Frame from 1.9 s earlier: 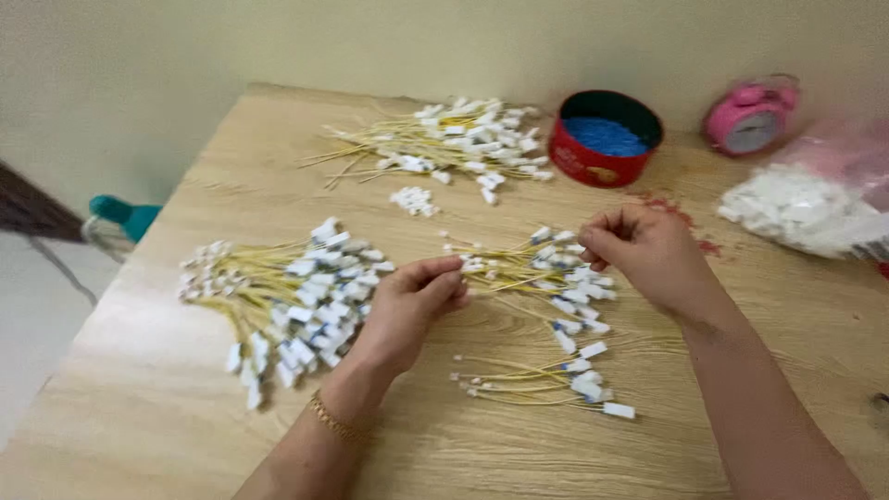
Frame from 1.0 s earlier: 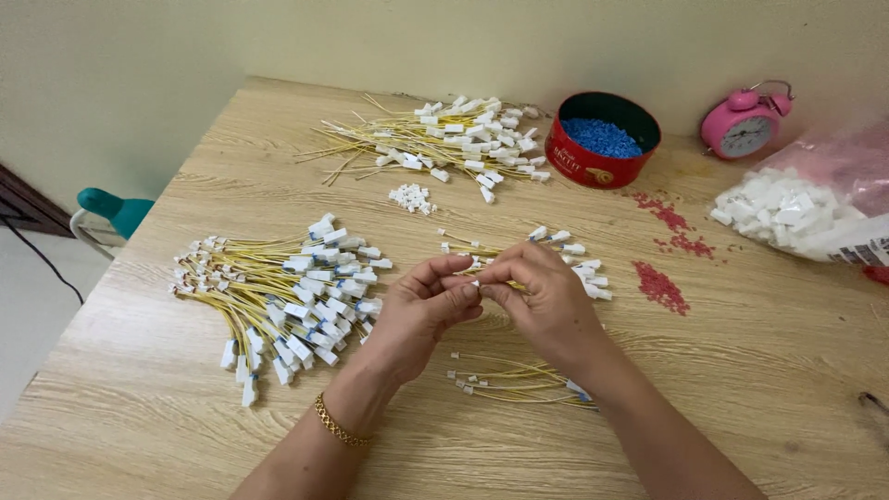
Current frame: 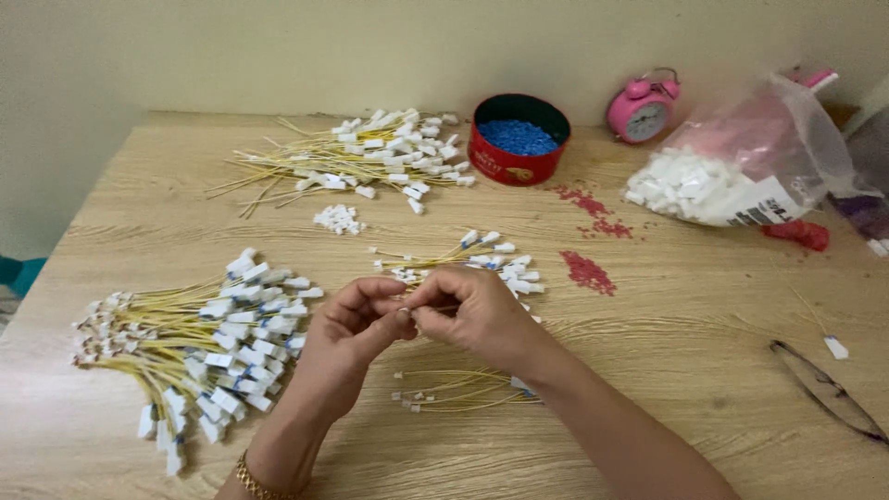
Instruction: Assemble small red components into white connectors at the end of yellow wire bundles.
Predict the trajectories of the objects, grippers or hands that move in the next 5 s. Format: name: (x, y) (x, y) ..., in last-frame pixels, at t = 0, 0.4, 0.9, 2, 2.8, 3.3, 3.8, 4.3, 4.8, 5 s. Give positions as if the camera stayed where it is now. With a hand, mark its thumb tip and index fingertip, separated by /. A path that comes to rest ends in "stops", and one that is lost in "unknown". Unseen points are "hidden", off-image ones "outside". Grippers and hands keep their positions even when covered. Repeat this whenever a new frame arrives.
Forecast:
yellow wire with white connectors: (447, 314) (450, 367) (450, 367) (450, 367) (450, 367) (450, 367) (450, 367) (450, 367) hidden hidden
yellow wire with white connectors: hidden (438, 309) (442, 311) (442, 314) (428, 309) (436, 292) (441, 292) (436, 296) (440, 345) (445, 370)
left hand: (400, 313)/(402, 288) (400, 333)/(412, 320) (397, 340)/(394, 329) (376, 276)/(385, 274) (383, 286)/(383, 264) (388, 290)/(389, 265) (388, 291)/(386, 264) (399, 299)/(400, 267) (395, 317)/(402, 306) (369, 300)/(375, 290)
right hand: (417, 311)/(413, 310) (545, 241)/(547, 233) (579, 235)/(590, 237) (423, 275)/(414, 268) (407, 290)/(399, 283) (401, 297)/(397, 291) (407, 298)/(402, 289) (411, 298)/(406, 295) (444, 348)/(447, 348) (459, 362)/(458, 356)

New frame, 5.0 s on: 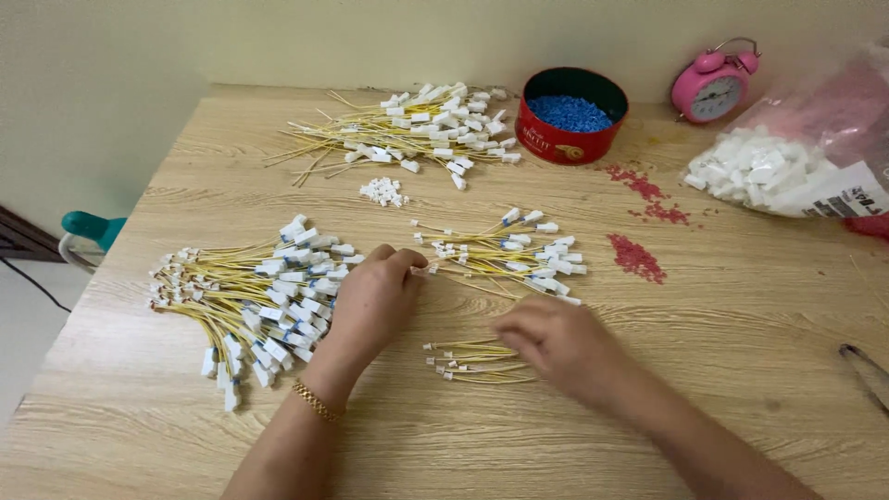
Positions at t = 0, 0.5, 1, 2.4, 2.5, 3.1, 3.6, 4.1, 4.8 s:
yellow wire with white connectors: (483, 287) (480, 284) (500, 287) (483, 280) (485, 280) (492, 273) (496, 280) (498, 277) (502, 344)
left hand: (415, 273)/(421, 264) (433, 272)/(423, 270) (437, 275)/(439, 267) (431, 260)/(428, 240) (431, 260)/(428, 241) (441, 269)/(440, 246) (443, 275)/(443, 245) (451, 278)/(458, 251) (436, 273)/(433, 268)
right hand: (500, 341)/(499, 335) (665, 237)/(670, 230) (646, 222)/(654, 220) (461, 265)/(454, 254) (464, 265)/(455, 257) (457, 271)/(456, 263) (470, 281)/(461, 272) (470, 281)/(464, 274) (673, 256)/(670, 243)

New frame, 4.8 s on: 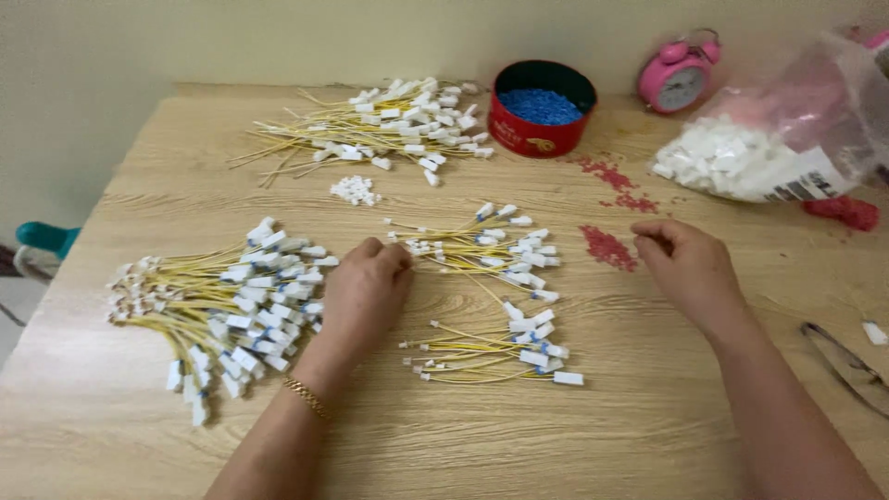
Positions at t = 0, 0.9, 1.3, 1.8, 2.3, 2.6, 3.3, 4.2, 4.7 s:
yellow wire with white connectors: (469, 279) (469, 273) (468, 273) (470, 275) (470, 287) (474, 286) (457, 266) (467, 268) (463, 301)
left hand: (408, 268)/(405, 263) (401, 257)/(403, 253) (397, 260)/(401, 252) (401, 264)/(405, 258) (405, 259)/(411, 254) (400, 258)/(399, 242) (406, 265)/(401, 239) (416, 266)/(413, 233) (404, 313)/(408, 294)
right hand: (638, 242)/(636, 230) (633, 231)/(639, 227) (649, 253)/(648, 248) (622, 262)/(630, 263) (571, 231)/(569, 232) (452, 256)/(442, 248) (423, 264)/(426, 259) (435, 267)/(430, 262) (481, 304)/(482, 297)

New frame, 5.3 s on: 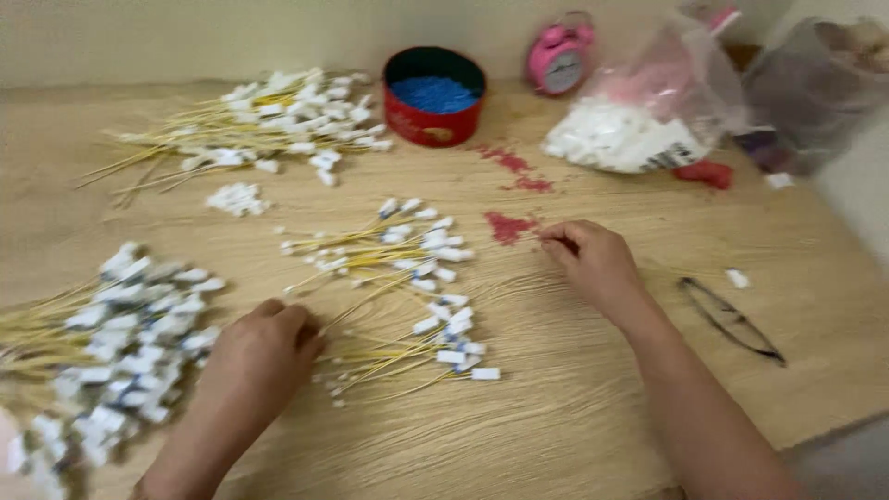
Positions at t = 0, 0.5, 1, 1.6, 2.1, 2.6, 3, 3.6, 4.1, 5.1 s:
yellow wire with white connectors: (367, 299) (377, 294) (396, 291) (370, 290) (369, 282) (381, 289) (380, 295) (377, 296) (405, 341) hidden
left hand: (325, 340)/(306, 336) (337, 335)/(321, 319) (325, 307)/(319, 298) (301, 287)/(313, 273) (312, 294)/(310, 275) (320, 293)/(317, 274) (317, 295)/(314, 270) (326, 301)/(321, 276) (349, 314)/(344, 307) (351, 293)/(343, 283)
right hand: (545, 246)/(546, 237) (532, 252)/(538, 247) (511, 244)/(514, 246) (335, 289)/(329, 279) (329, 295)/(334, 285) (344, 297)/(340, 291) (357, 297)/(342, 294) (348, 302)/(344, 300) (473, 290)/(467, 281) (555, 254)/(555, 245)

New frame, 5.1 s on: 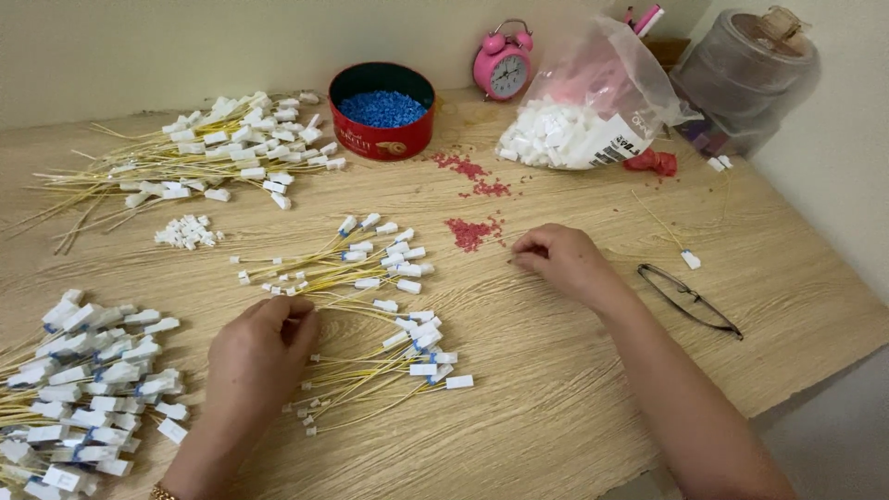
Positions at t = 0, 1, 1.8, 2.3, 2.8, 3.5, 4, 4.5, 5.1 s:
yellow wire with white connectors: (358, 308) (363, 313) (372, 322) (362, 299) (366, 300) (365, 307) (376, 380) (379, 364) (379, 364)
yellow wire with white connectors: hidden hidden hidden hidden hidden hidden (359, 320) (347, 305) (350, 302)
left hand: (313, 319)/(304, 309) (286, 309)/(292, 302) (279, 311)/(279, 293) (288, 313)/(281, 288) (295, 315)/(287, 287) (295, 322)/(289, 286) (316, 409)/(312, 401) (270, 328)/(261, 314) (275, 329)/(270, 326)
right hand: (518, 259)/(517, 250) (411, 268)/(406, 266) (323, 309)/(313, 302) (310, 313)/(299, 304) (312, 319)/(306, 309) (315, 320)/(305, 318) (394, 402)/(391, 389) (523, 259)/(518, 250) (480, 257)/(492, 254)

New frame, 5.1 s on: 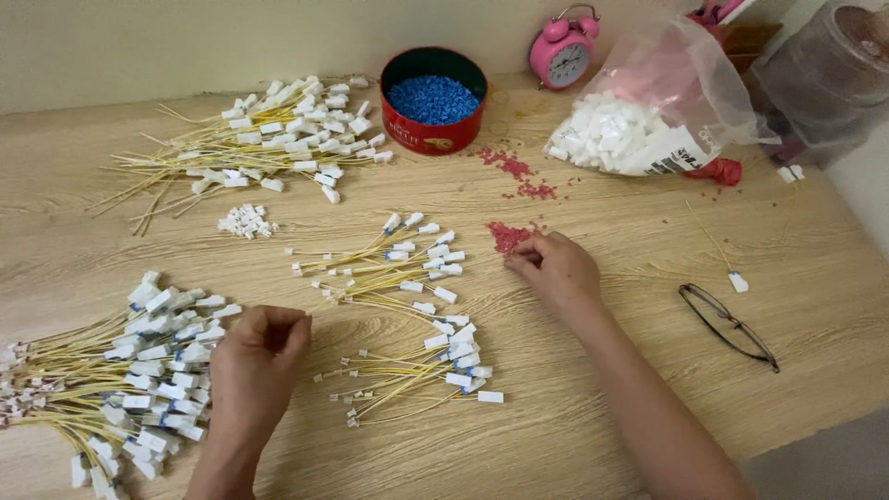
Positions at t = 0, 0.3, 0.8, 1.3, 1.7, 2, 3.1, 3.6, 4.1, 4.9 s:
yellow wire with white connectors: (375, 304) (377, 300) (388, 298) (391, 300) (388, 300) (387, 302) (362, 290) (370, 289) (381, 297) (393, 343)
left hand: (303, 327)/(299, 322) (303, 311)/(309, 298) (312, 304)/(318, 292) (321, 313)/(327, 299) (315, 313)/(322, 302) (315, 314)/(321, 304) (301, 274)/(287, 260) (320, 282)/(308, 254) (333, 287)/(323, 258) (342, 346)/(337, 310)
right hand: (509, 263)/(523, 260) (519, 253)/(530, 256) (533, 250)/(529, 246) (548, 242)/(534, 236) (531, 261)/(529, 254) (501, 266)/(505, 261) (380, 284)/(373, 274) (340, 286)/(331, 275) (348, 293)/(347, 286) (353, 346)/(352, 340)

